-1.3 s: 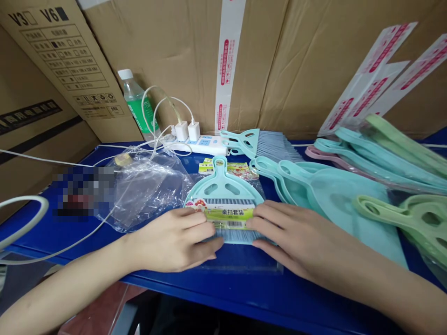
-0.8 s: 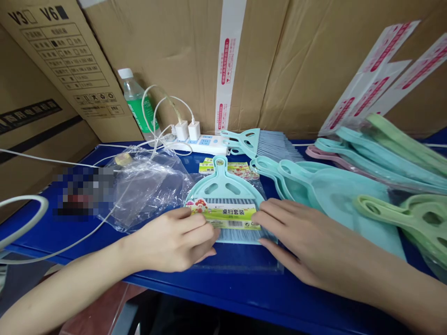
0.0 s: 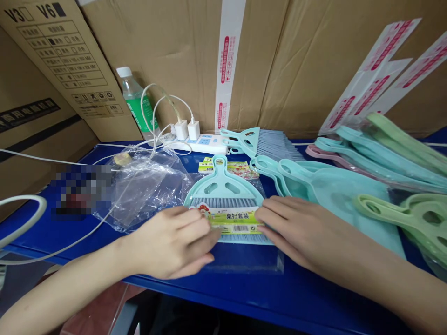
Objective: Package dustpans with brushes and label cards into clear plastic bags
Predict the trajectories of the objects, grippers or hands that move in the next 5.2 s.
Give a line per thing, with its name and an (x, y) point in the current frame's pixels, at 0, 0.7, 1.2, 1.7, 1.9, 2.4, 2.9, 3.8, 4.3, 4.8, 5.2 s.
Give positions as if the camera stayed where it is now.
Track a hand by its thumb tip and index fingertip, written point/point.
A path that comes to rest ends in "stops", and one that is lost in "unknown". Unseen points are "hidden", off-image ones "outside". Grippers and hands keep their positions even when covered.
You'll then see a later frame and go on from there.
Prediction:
left hand: (211, 248)/(215, 232) (200, 234)/(202, 230) (196, 232)/(201, 230) (194, 228)/(192, 234) (193, 226)/(193, 234) (197, 228)/(194, 236) (201, 228)/(200, 235) (197, 233)/(199, 238) (192, 233)/(197, 242) (184, 239)/(192, 249) (182, 236)/(183, 255)
right hand: (264, 219)/(264, 233) (252, 224)/(254, 233) (254, 226)/(256, 235) (257, 227)/(264, 245) (255, 227)/(261, 246) (247, 225)/(249, 240) (241, 223)/(243, 240) (245, 229)/(241, 243) (252, 228)/(242, 239) (262, 231)/(250, 243) (263, 236)/(251, 250)

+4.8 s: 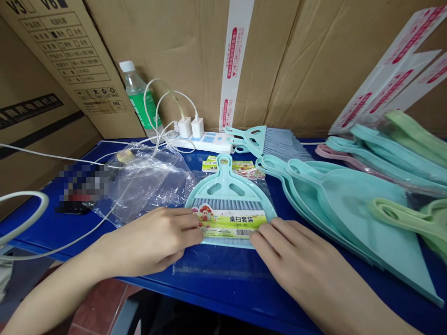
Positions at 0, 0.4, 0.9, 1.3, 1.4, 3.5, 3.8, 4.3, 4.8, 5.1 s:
left hand: (187, 240)/(194, 251) (185, 237)/(185, 256) (187, 238)/(187, 255) (185, 238)/(190, 246) (183, 238)/(189, 248) (180, 227)/(195, 234) (195, 230)/(190, 237) (197, 212)/(196, 221) (198, 209)/(197, 220) (196, 207)/(196, 214)
right hand: (269, 235)/(255, 247) (270, 240)/(257, 253) (272, 237)/(261, 247) (277, 237)/(265, 249) (279, 246)/(267, 257) unknown

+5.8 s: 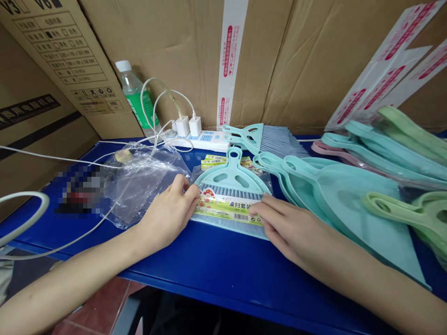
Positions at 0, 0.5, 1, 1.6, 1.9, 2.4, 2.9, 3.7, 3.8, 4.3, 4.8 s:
left hand: (193, 197)/(193, 200) (190, 204)/(192, 204) (203, 214)/(229, 216) (199, 214)/(215, 216) (191, 213)/(206, 217) (180, 205)/(199, 216) (176, 207)/(198, 218) (191, 218)/(193, 222) (196, 215)/(192, 221) (202, 210)/(195, 216) (215, 238)/(224, 235)
right hand: (268, 217)/(251, 226) (277, 215)/(257, 215) (275, 213)/(252, 212) (274, 218)/(247, 217) (300, 221)/(263, 226) (302, 222)/(272, 232) (302, 225)/(278, 234) (270, 214)/(276, 235) (267, 213)/(273, 232) (267, 212)/(271, 229) (259, 242)/(243, 244)

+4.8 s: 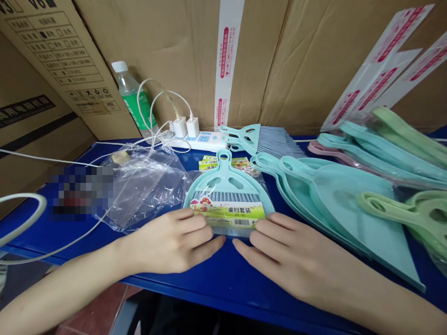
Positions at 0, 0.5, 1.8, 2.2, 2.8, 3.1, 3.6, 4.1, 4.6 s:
left hand: (212, 240)/(221, 237) (216, 242)/(224, 220) (200, 224)/(206, 219) (189, 219)/(194, 220) (190, 218)/(180, 229) (193, 217)/(186, 226) (204, 214)/(193, 220) (200, 217)/(220, 214) (195, 219)/(210, 218)
right hand: (255, 243)/(240, 245) (241, 232)/(229, 217) (258, 223)/(248, 226) (272, 224)/(264, 233) (273, 224)/(269, 237) (274, 223)/(267, 236) (264, 215)/(268, 234) (250, 228)/(228, 221) (266, 226)/(244, 229)

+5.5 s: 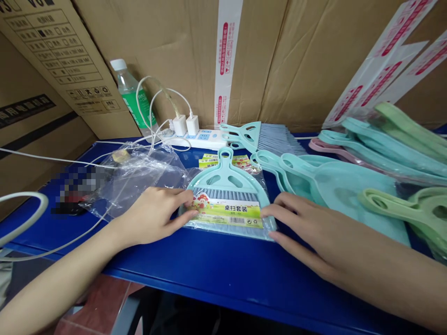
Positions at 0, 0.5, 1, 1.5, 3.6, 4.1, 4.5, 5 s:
bagged teal dustpan and brush set with label: (227, 197) (224, 189) (227, 187) (235, 202) hidden outside outside outside
teal plastic dustpan: (349, 195) (349, 195) (349, 195) (349, 195) (349, 195) (349, 195) (349, 195) (333, 187)
left hand: (194, 208)/(187, 212) (182, 193)/(179, 183) (188, 194)/(178, 189) (189, 184)/(184, 176) (206, 221)/(210, 230) (209, 229)/(214, 239) (209, 227)/(213, 237) (203, 221)/(209, 230)
right hand: (270, 226)/(260, 224) (265, 206)/(262, 196) (264, 188)/(263, 161) (251, 195)/(238, 180) unknown

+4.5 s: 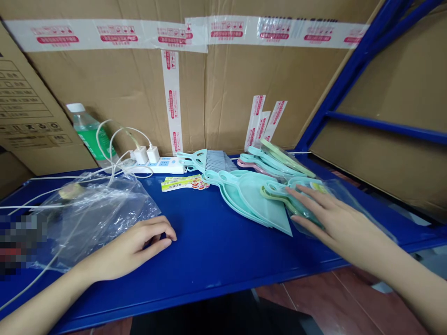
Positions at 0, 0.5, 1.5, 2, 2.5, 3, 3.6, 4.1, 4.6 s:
teal plastic dustpan: (256, 195) (248, 191) (215, 202) (198, 206) (192, 221) (192, 222) (190, 226) stops
left hand: (171, 238)/(177, 246) (167, 235)/(173, 243) (161, 214)/(165, 197) (163, 215)/(169, 213) (152, 211)/(159, 212) (146, 211)/(158, 214) (142, 212)/(156, 213) (135, 213)/(155, 213) (134, 214)/(156, 212)
right hand: (288, 212)/(280, 190) (244, 211)/(234, 194) (197, 226)/(179, 218) (186, 252)/(175, 233) (226, 202)/(223, 191) (239, 206)/(223, 194) (236, 206)/(225, 192) (213, 181)/(211, 176) (198, 178)/(200, 168)

